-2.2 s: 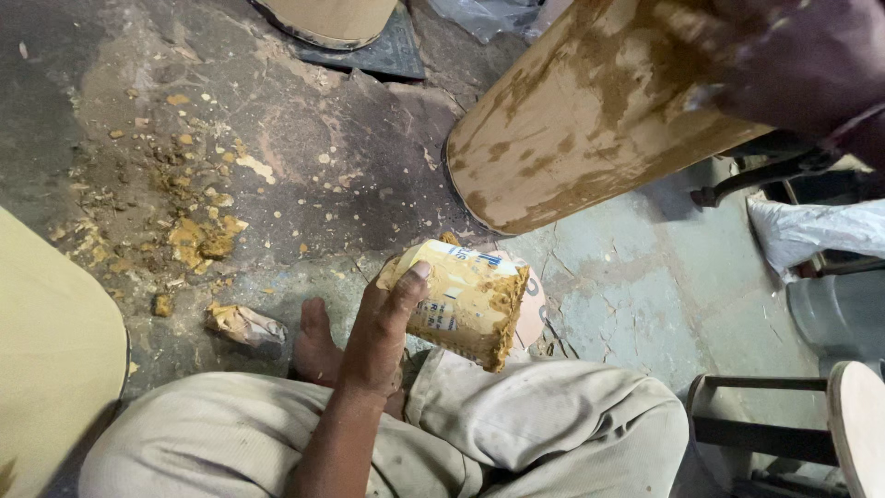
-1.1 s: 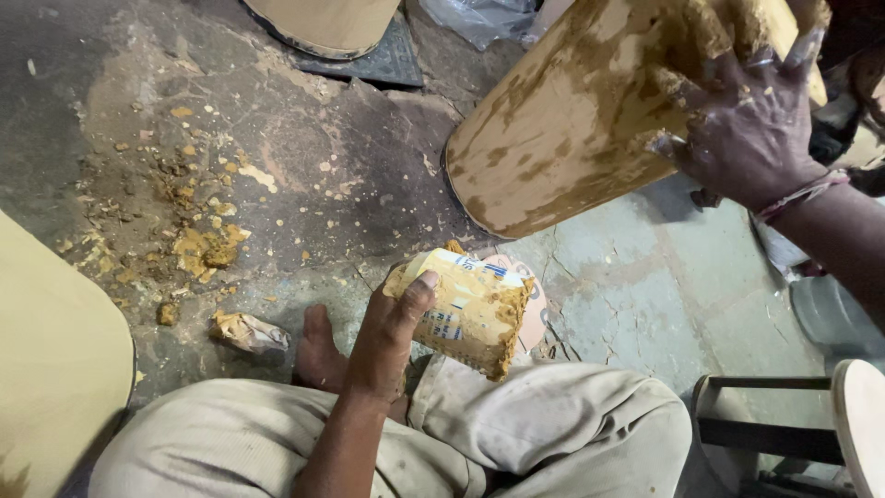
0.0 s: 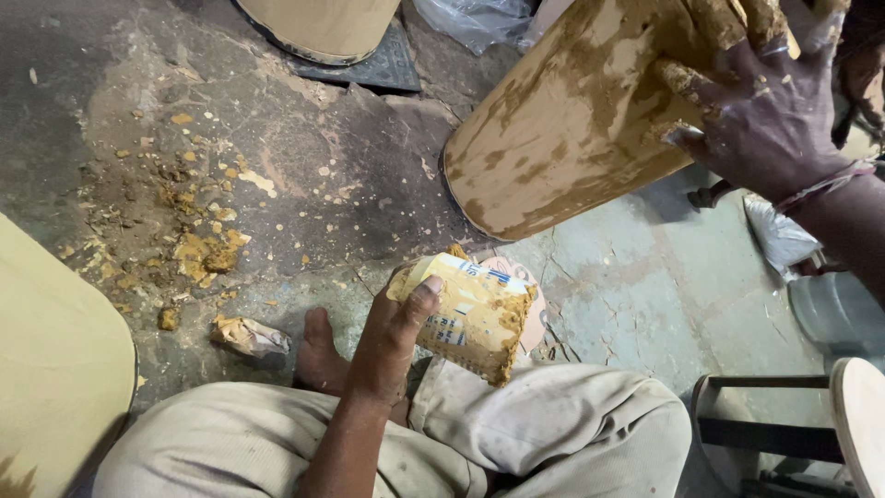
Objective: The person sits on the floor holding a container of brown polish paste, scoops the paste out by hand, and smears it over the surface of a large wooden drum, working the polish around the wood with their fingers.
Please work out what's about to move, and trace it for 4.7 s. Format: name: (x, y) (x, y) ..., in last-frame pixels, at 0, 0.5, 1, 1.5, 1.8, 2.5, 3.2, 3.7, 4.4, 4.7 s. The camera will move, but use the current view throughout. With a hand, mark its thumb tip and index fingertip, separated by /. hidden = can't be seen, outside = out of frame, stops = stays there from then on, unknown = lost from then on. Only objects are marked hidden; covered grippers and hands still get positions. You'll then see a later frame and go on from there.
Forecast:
white tub of brown polish paste: (467, 314) (469, 313) (468, 313) (464, 312) (454, 301) (428, 294) (404, 292) (401, 281) (407, 307) (414, 306)
left hand: (431, 285)/(449, 271) (433, 284)/(451, 273) (432, 283)/(447, 271) (428, 283)/(448, 273) (412, 278)/(433, 259) (336, 277)/(372, 259) (315, 273)/(372, 248) (344, 269)/(361, 257) (357, 278)/(359, 264) (371, 278)/(368, 262)
right hand: (666, 140)/(673, 74) (708, 110)/(710, 63) (676, 145)/(670, 76) (660, 151)/(659, 89) (667, 141)/(675, 72) (549, 374)/(540, 327) (477, 361)/(484, 319) (459, 360)/(459, 318) (460, 377)/(438, 336) (489, 356)/(477, 329)

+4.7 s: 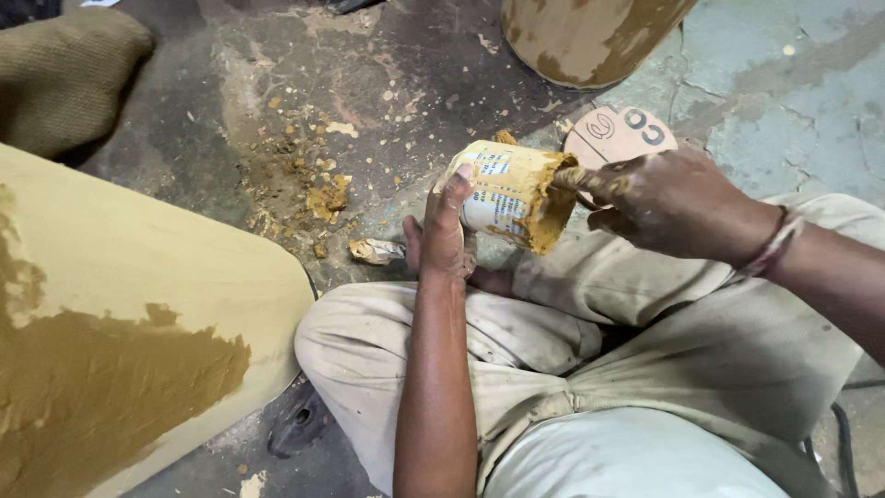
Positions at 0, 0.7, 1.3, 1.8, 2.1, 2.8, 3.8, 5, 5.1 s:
white tub of brown polish paste: (510, 194) (506, 192) (507, 188) (508, 190) (506, 191) (493, 170) (532, 175) (537, 187) (538, 186)
left hand: (454, 178)/(460, 165) (454, 180)/(452, 172) (456, 176)/(449, 180) (454, 179)/(442, 178) (452, 178)/(445, 177) (442, 168)/(450, 160) (489, 159)/(508, 140) (501, 166)/(511, 138) (500, 166)/(511, 136)
right hand: (596, 221)/(579, 198) (604, 252)/(566, 208) (571, 235)/(563, 205) (568, 258)/(551, 239) (567, 258)/(551, 249) outside outside outside outside

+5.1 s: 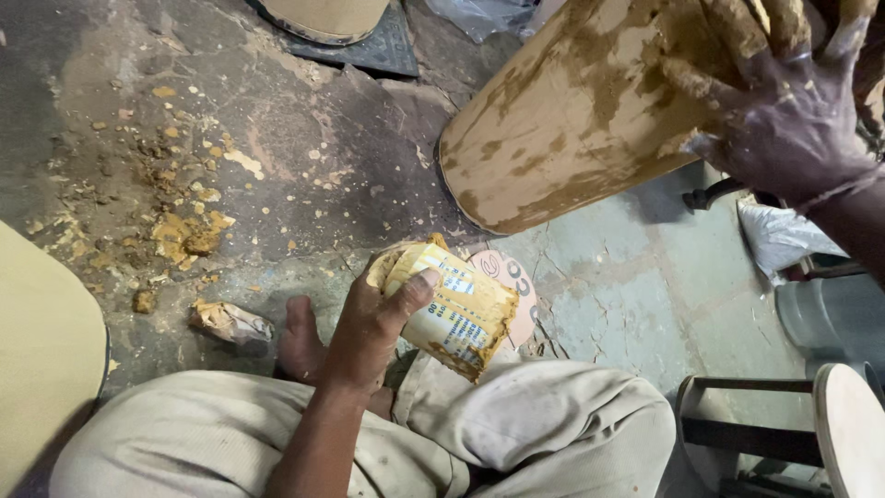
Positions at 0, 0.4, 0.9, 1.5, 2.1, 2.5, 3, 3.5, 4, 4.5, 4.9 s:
white tub of brown polish paste: (449, 307) (452, 307) (452, 309) (451, 306) (454, 313) (454, 312) (452, 312) (448, 309) (402, 255) (317, 215) (192, 177)
left hand: (426, 278)/(432, 248) (432, 279)/(433, 251) (432, 281)/(434, 251) (430, 280)/(433, 251) (435, 284)/(437, 257) (434, 283)/(443, 261) (431, 283)/(434, 254) (429, 281)/(436, 253) (321, 245)/(354, 225) (190, 196)/(224, 159) (8, 186)/(97, 140)
right hand: (680, 146)/(679, 73) (685, 133)/(702, 58) (679, 139)/(695, 82) (661, 134)/(689, 56) (664, 151)/(676, 85) (676, 135)/(680, 63) (642, 155)/(649, 79) (625, 145)/(634, 71) (547, 339)/(548, 301) (533, 339)/(533, 310) (503, 322)/(493, 290)

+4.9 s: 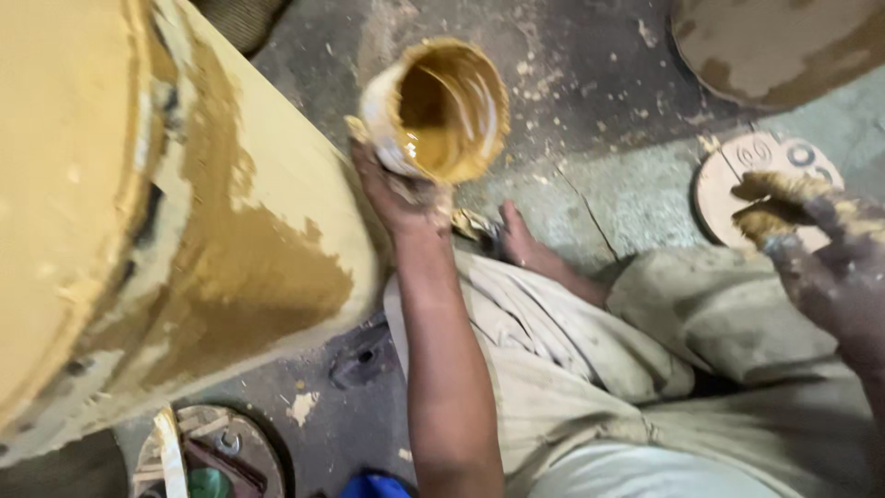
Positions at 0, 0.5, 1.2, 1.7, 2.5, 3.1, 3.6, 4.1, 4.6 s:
white tub of brown polish paste: (434, 112) (544, 146) (571, 165) (576, 169) (587, 161) (577, 153) (566, 153) (542, 143) (556, 145)
left hand: (347, 137)/(381, 98) (454, 138)/(492, 104) (504, 138)/(535, 115) (501, 138)/(534, 119) (530, 132)/(546, 115) (518, 128)/(536, 115) (508, 126)/(526, 112) (480, 123)/(505, 103) (503, 118)/(527, 100)
right hand: (760, 222)/(746, 184) (699, 223)/(695, 162) (628, 251)/(604, 196) (618, 253)/(601, 234) (644, 224)/(646, 193) (632, 252)/(622, 212) (642, 255)/(608, 239) outside outside

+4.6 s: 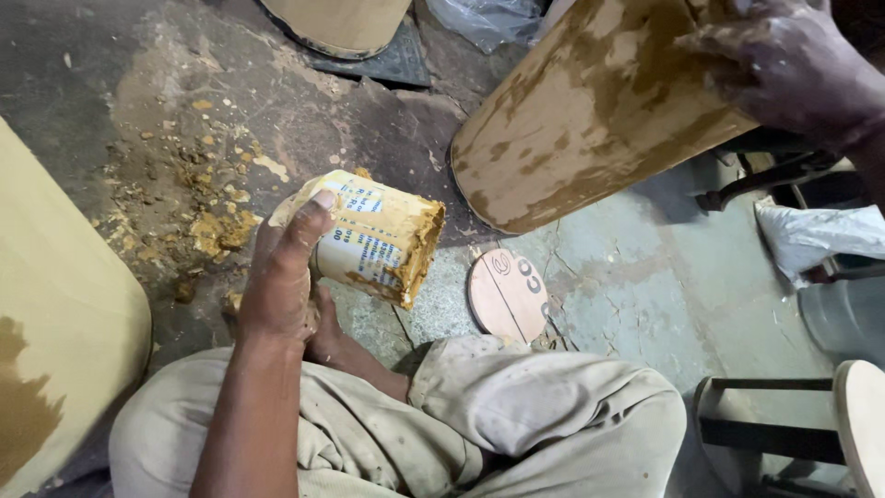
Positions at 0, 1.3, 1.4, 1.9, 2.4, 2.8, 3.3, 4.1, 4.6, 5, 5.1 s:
white tub of brown polish paste: (369, 237) (379, 253) (381, 254) (385, 258) (387, 259) (384, 258) (382, 260) (381, 261) (366, 243) stops
left hand: (320, 202)/(340, 188) (336, 220)/(358, 199) (337, 222)/(360, 200) (347, 225)/(363, 205) (349, 227)/(362, 206) (345, 227)/(363, 206) (343, 228)/(360, 204) (342, 228)/(360, 205) (310, 210)/(328, 197) stops
right hand: (718, 82)/(693, 44) (714, 115)/(699, 48) (719, 111)/(701, 39) (680, 124)/(676, 61) (687, 132)/(670, 54) (681, 137)/(677, 73) (673, 135)/(657, 79) (665, 135)/(670, 48) (623, 165)/(635, 91) (606, 164)/(602, 112) (604, 209)/(594, 158)

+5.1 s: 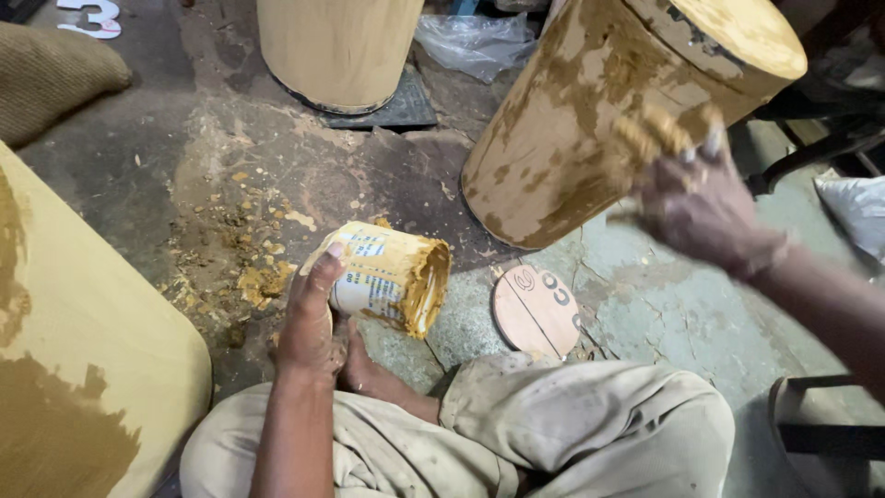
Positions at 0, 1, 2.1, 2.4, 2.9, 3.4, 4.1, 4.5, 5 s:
white tub of brown polish paste: (386, 277) (409, 270) (404, 275) (401, 274) (403, 277) (409, 270) (394, 261) (396, 259) (409, 261)
left hand: (329, 256)/(354, 239) (371, 264)/(378, 238) (360, 266)/(373, 247) (354, 269)/(366, 251) (335, 269)/(366, 255) (340, 264)/(372, 247) (319, 257)/(355, 239) (326, 253)/(359, 233) (338, 253)/(368, 232)
right hand: (616, 214)/(597, 167) (459, 285)/(445, 263) (464, 257)/(462, 257) (455, 246)/(457, 247) (460, 252)/(463, 245) (484, 261)/(501, 243) (572, 259)/(559, 244) (647, 224)/(625, 199) (728, 50)/(696, 40)

